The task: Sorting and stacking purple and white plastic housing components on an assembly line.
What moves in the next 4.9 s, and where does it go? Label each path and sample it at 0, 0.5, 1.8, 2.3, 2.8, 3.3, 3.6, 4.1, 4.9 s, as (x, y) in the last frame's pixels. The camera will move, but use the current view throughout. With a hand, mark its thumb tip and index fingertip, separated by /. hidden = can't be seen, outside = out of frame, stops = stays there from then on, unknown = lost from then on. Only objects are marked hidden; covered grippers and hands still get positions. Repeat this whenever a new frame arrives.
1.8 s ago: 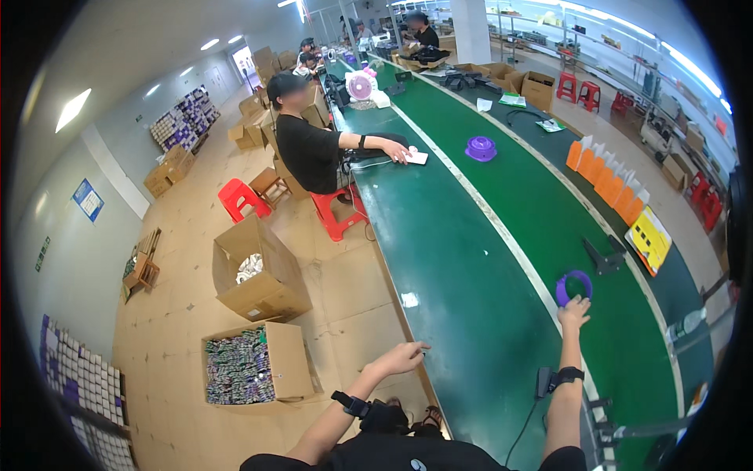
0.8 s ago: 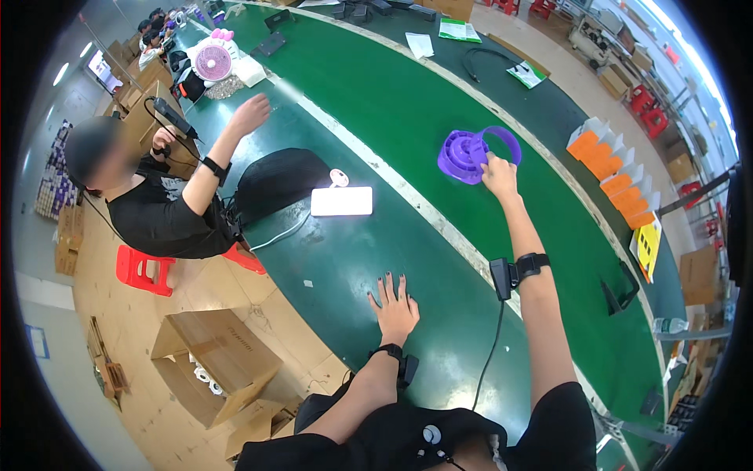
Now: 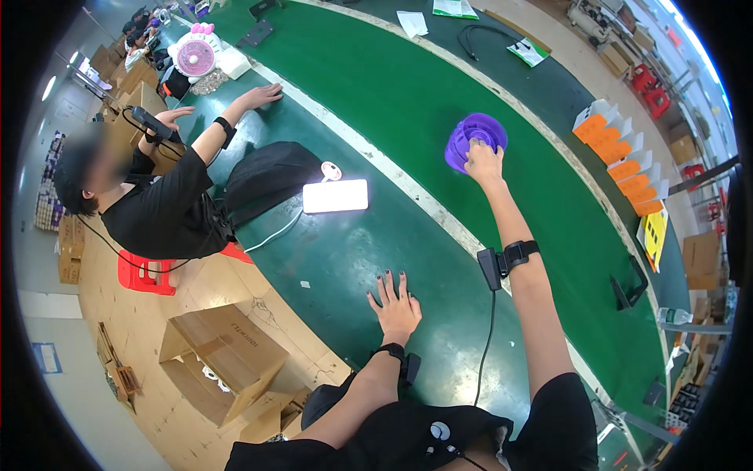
purple plastic ring: (482, 135) (487, 140) (532, 179) outside outside outside outside outside outside
purple plastic housing base: (468, 148) (473, 153) (517, 178) outside outside outside outside outside outside
left hand: (409, 299)/(401, 275) (409, 298)/(400, 275) (404, 293)/(398, 269) (396, 272)/(394, 255) (460, 372)/(476, 361) (450, 470)/(448, 463) (488, 451)/(483, 444) (503, 444)/(499, 439) (504, 457)/(500, 451)
right hand: (469, 161)/(471, 145) (474, 162)/(475, 147) (486, 193)/(522, 164) outside outside outside outside outside outside

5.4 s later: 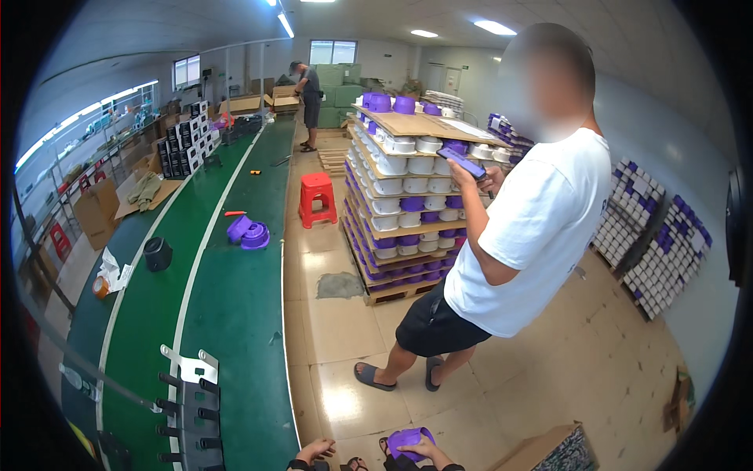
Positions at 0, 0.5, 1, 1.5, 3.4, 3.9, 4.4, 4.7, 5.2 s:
purple plastic housing base: (401, 446) (406, 448) (411, 449) (412, 447) hidden hidden (415, 452) stops

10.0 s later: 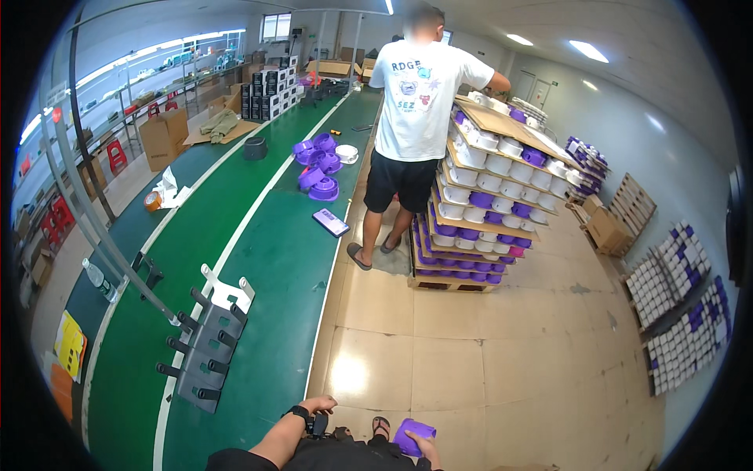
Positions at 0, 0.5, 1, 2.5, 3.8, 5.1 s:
purple plastic ring: (420, 438) (420, 435) (373, 343) hidden (271, 386) (267, 390)
purple plastic housing base: (405, 437) (404, 436) (361, 372) hidden (289, 412) (284, 417)
left hand: (335, 404)/(334, 406) (335, 404)/(334, 407) (310, 346)/(310, 334) unknown
right hand: (406, 431)/(411, 429) (408, 429)/(413, 427) (370, 356)/(375, 340) (265, 360)/(262, 355) (303, 397)/(266, 398) (299, 401)/(261, 393)

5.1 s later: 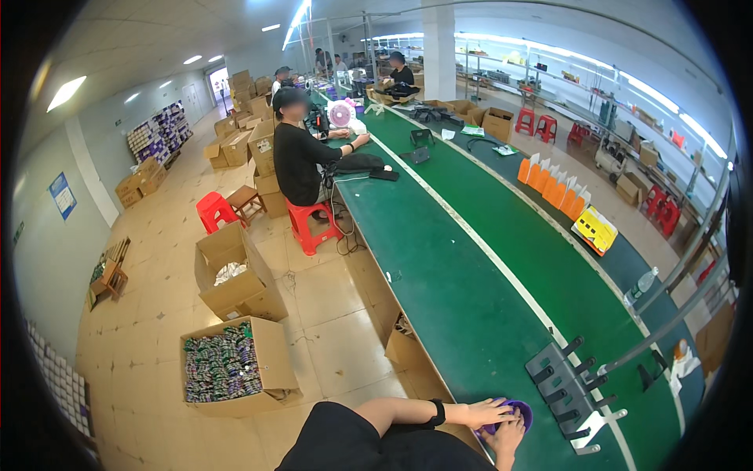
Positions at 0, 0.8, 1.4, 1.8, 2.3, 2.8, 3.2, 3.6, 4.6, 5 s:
purple plastic ring: (511, 418) (511, 418) (512, 419) (513, 417) (512, 419) (515, 414) (521, 411) (514, 412) (524, 406) (524, 426)
left hand: (480, 428)/(514, 415) (482, 426)/(516, 415) (482, 427)/(516, 416) (482, 427)/(517, 415) (483, 427)/(517, 416) (484, 422)/(517, 411) (490, 426)/(524, 402) (496, 430)/(529, 399) (512, 418)/(542, 397) (505, 442)/(531, 383)
right hand: (482, 434)/(511, 411) (483, 432)/(512, 411) (482, 432)/(512, 411) (484, 431)/(513, 410) (484, 433)/(513, 410) (489, 429)/(509, 409) (497, 427)/(513, 404) (503, 433)/(521, 403) (517, 429)/(544, 386) (510, 447)/(559, 413)

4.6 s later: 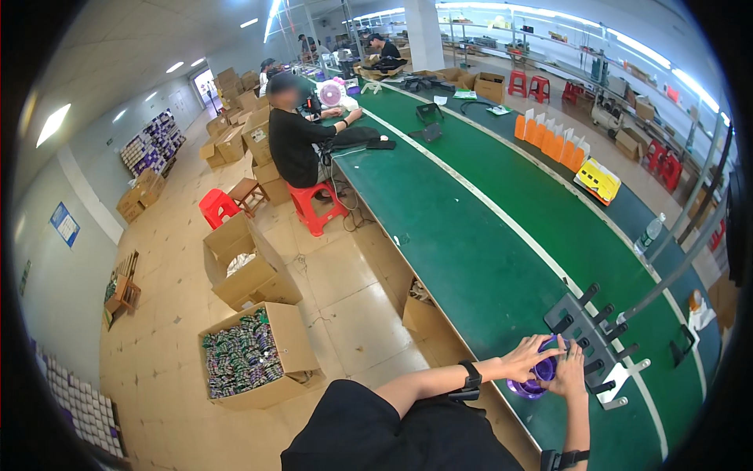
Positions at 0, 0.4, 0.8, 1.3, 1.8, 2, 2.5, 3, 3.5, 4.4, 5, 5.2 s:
purple plastic ring: (546, 360) (548, 379) (552, 407) (550, 395) (557, 405) (546, 406) (536, 392) (523, 438) (551, 400) (524, 411) (529, 416) (531, 411)
left hand: (534, 374)/(563, 348) (530, 397)/(550, 333) (533, 436)/(561, 369) (538, 414)/(563, 359) (555, 393)/(583, 388) (566, 379)/(579, 404) (566, 365)/(558, 408) (548, 385)/(538, 407) (551, 388)/(551, 393) (531, 386)/(524, 403) (540, 397)/(515, 419) (539, 385)/(508, 424)
right hand: (541, 385)/(563, 337) (536, 403)/(582, 363) (546, 433)/(577, 395) (561, 418)/(576, 395) (567, 429)/(566, 412) (555, 429)/(551, 409) (536, 425)/(539, 415) (525, 452)/(519, 447) (544, 408)/(537, 412) (530, 425)/(540, 421) (527, 464)/(540, 414) (533, 467)/(547, 422)

